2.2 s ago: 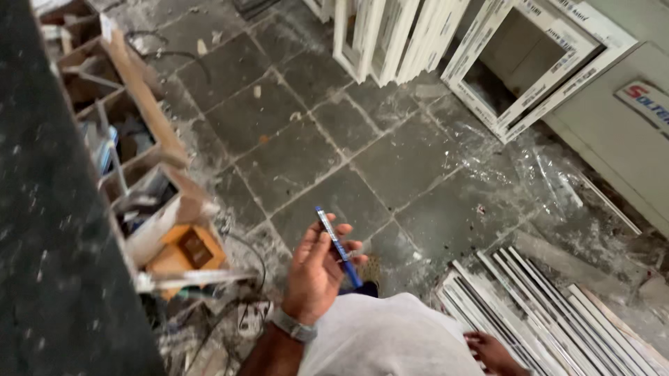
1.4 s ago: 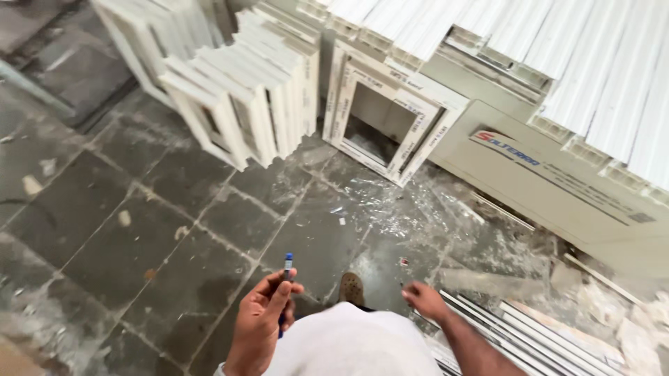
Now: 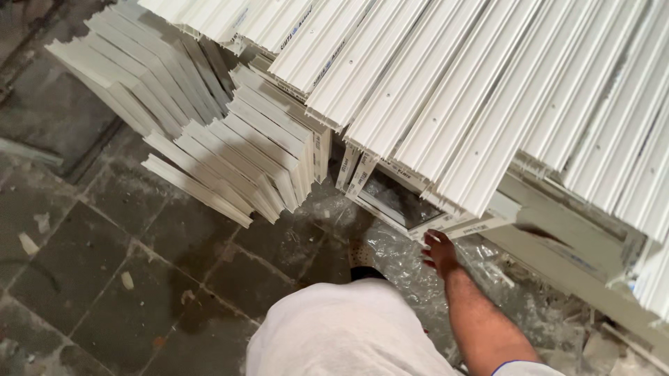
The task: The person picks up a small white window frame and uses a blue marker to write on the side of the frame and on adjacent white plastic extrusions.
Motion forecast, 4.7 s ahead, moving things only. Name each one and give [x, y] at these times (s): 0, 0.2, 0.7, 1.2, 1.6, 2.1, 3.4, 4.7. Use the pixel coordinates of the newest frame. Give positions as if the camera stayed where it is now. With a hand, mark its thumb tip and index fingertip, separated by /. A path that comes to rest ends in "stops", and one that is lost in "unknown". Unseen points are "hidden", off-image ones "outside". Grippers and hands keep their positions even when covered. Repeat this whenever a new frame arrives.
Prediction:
blue marker pen: [221, 363] outside outside outside [244, 369] [208, 374] outside outside
larger white window frame: [418, 198] [418, 198] [419, 204] [421, 201] [405, 213] [410, 278] [390, 320] [385, 312]
small white window frame: [397, 198] [397, 198] [393, 198] [394, 196] [396, 225] [398, 263] [381, 306] [374, 300]
left hand: [235, 347]/[231, 358] [242, 347]/[240, 357] [247, 370]/outside outside [255, 371]/[247, 374] outside/[208, 373] outside outside
right hand: [426, 236]/[427, 232] [441, 211]/[446, 210] [444, 174]/[445, 178] [440, 180]/[432, 184] [447, 228]/[425, 230] [460, 309]/[441, 306] [392, 374]/[404, 364] outside/[399, 351]

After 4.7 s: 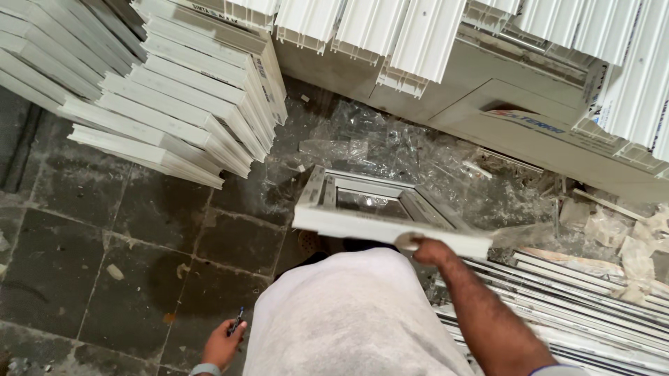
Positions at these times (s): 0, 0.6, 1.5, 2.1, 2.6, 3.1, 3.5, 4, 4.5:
blue marker pen: [235, 322] [228, 318] [216, 292] [228, 283] [252, 285] [224, 334] [222, 346] [230, 322] [239, 286]
larger white window frame: [385, 210] [382, 216] [380, 192] [379, 182] [388, 175] [388, 188] [381, 204] [382, 214] [383, 217]
small white window frame: [371, 204] [370, 210] [371, 184] [369, 172] [377, 167] [375, 179] [370, 196] [374, 204] [372, 203]
left hand: [247, 319]/[245, 323] [241, 315]/[238, 317] [228, 290]/[225, 291] [241, 277]/[236, 286] [262, 284]/[258, 285] [234, 334]/[230, 338] [237, 337]/[232, 341] [241, 318]/[239, 320] [248, 289]/[244, 290]
right hand: [419, 257]/[408, 238] [409, 268]/[408, 247] [391, 257]/[406, 242] [381, 197]/[389, 182] [381, 201]/[383, 183] [380, 209]/[388, 194] [378, 226]/[384, 208] [378, 243]/[378, 221] [376, 241]/[381, 221]

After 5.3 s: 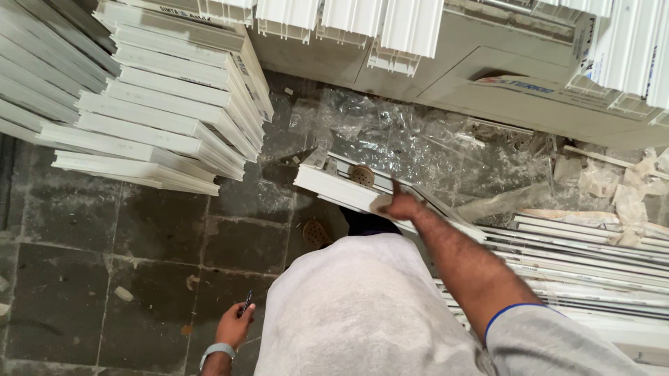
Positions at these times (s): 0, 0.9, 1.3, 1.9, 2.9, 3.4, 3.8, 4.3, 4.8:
blue marker pen: [245, 304] [244, 307] [242, 307] [250, 306] [254, 306] [256, 292] stops
larger white window frame: [387, 195] [389, 203] [388, 201] [388, 187] [401, 191] [396, 181] [404, 172] [411, 156] [411, 156]
small white window frame: [368, 192] [372, 198] [377, 193] [375, 183] [383, 186] [378, 177] [377, 187] [383, 192] [383, 192]
left hand: [256, 301]/[253, 303] [254, 306]/[250, 309] [253, 304]/[248, 306] [261, 304]/[257, 308] [265, 304]/[260, 306] [267, 291]/[263, 293] [269, 286]/[265, 289] [264, 292]/[260, 295] [264, 291]/[260, 294]
right hand: [377, 209]/[391, 171] [375, 213]/[399, 178] [377, 217]/[387, 192] [381, 210]/[385, 193] [391, 212]/[392, 194] [386, 198]/[385, 186] [408, 179]/[404, 171] [416, 152]/[420, 136] [409, 154]/[423, 134]

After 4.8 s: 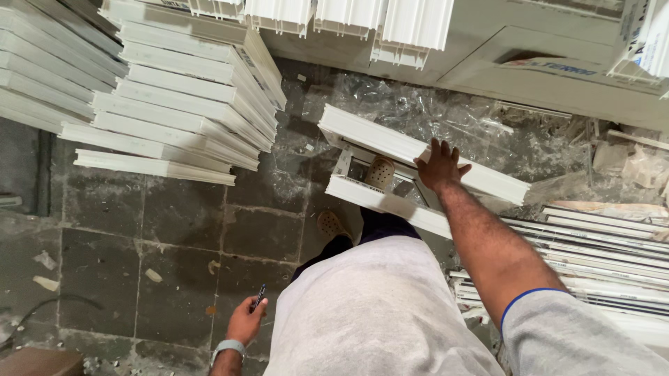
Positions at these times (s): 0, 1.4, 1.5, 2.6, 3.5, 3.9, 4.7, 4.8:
blue marker pen: [258, 298] hidden hidden [453, 32] [430, 16] [424, 78] [336, 195] [327, 198]
larger white window frame: [416, 167] [399, 173] stops
left hand: [266, 300]/[263, 301] [328, 265]/[330, 264] [329, 263]/[325, 264] [266, 283]/[260, 283] [271, 277]/[267, 277] [280, 278]/[280, 274] [295, 242]/[291, 218] [290, 243]/[289, 225]
right hand: [416, 162]/[433, 139] [337, 276]/[303, 247] [339, 275]/[303, 248] outside/[413, 26] [404, 26]/[406, 24] [389, 83]/[393, 78] [324, 200]/[324, 199] [316, 212]/[318, 208]

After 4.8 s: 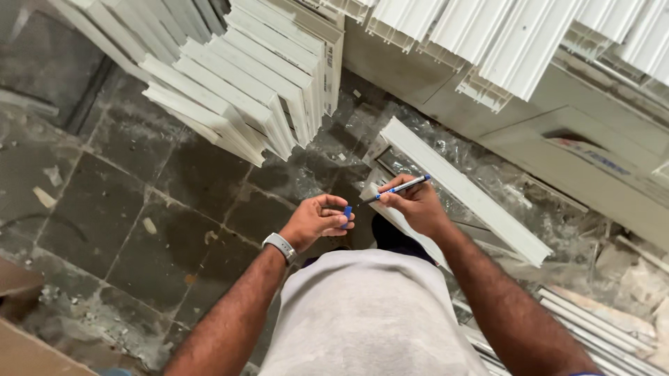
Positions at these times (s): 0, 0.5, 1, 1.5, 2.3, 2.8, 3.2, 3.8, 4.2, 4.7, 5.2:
blue marker pen: [397, 189] [396, 190] [399, 194] [374, 211] [362, 168] [368, 202] [369, 205] [379, 219] [377, 219] [379, 230] [381, 244]
blue pen cap: [346, 215] [350, 219] [355, 225] [344, 217] [351, 196] [336, 228] [336, 228] [350, 231] hidden hidden hidden
left hand: [344, 219]/[345, 205] [345, 218]/[348, 214] [353, 221]/[356, 218] [339, 180]/[361, 190] [361, 196]/[363, 213] [350, 197]/[343, 241] [351, 198]/[352, 237] [369, 210]/[359, 240] [357, 203]/[352, 212] [365, 210]/[372, 217] [375, 213]/[387, 218]
right hand: [384, 197]/[385, 195] [383, 197]/[379, 197] [384, 202]/[382, 202] [370, 220]/[372, 210] [371, 218]/[385, 212] [410, 181]/[398, 158] [411, 181]/[394, 160] [414, 170]/[373, 175] [405, 183]/[365, 173] [402, 194]/[359, 191] [395, 222]/[366, 211]

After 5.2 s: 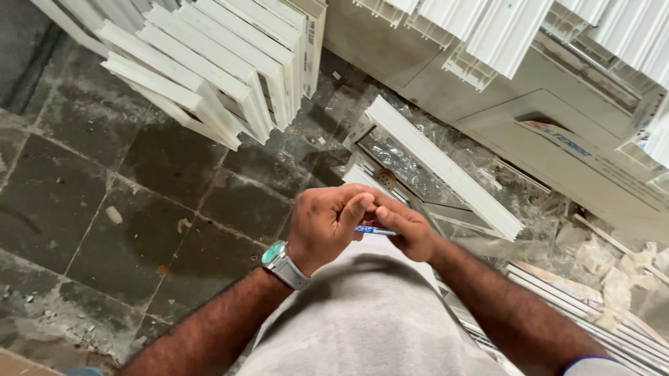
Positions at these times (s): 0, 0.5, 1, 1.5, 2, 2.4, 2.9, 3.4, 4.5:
blue marker pen: [371, 230] [384, 241] [399, 241] [376, 214] [363, 237] [361, 236] [345, 234] [344, 225] [310, 19]
left hand: [369, 197]/[378, 203] [380, 212]/[378, 222] [391, 237]/[385, 229] [364, 228]/[361, 230] [348, 253]/[351, 252] [350, 249]/[345, 248] [348, 234]/[334, 242] [326, 245]/[315, 234] [255, 203]/[253, 210]
right hand: [384, 207]/[352, 197] [392, 214]/[354, 199] [394, 212]/[360, 207] [361, 211]/[360, 223] [346, 228]/[352, 253] [370, 217]/[365, 250] [347, 217]/[334, 238] [335, 233]/[337, 231] [298, 16]/[300, 8]

